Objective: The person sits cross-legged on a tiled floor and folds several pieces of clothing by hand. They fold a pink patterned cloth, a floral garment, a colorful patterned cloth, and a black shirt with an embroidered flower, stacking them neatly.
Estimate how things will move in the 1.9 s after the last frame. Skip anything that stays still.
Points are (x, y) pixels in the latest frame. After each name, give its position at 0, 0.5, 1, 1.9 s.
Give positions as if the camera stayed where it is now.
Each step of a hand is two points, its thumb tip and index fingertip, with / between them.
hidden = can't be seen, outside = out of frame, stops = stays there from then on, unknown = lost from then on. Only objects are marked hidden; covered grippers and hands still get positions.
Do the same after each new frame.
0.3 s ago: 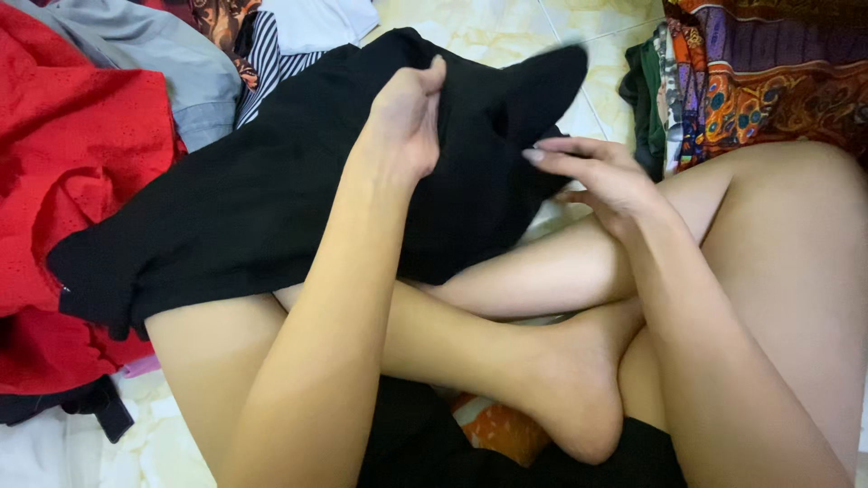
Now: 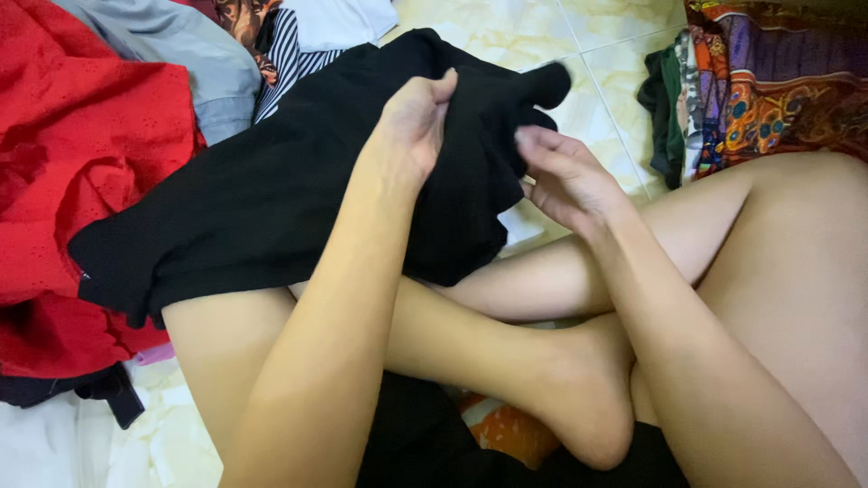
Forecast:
left hand: (460, 80)/(492, 87) (444, 71)/(482, 82) (515, 168)/(511, 122) (478, 106)/(478, 135)
right hand: (525, 149)/(513, 140) (515, 146)/(500, 138) (550, 143)/(557, 143) (563, 145)/(575, 105)

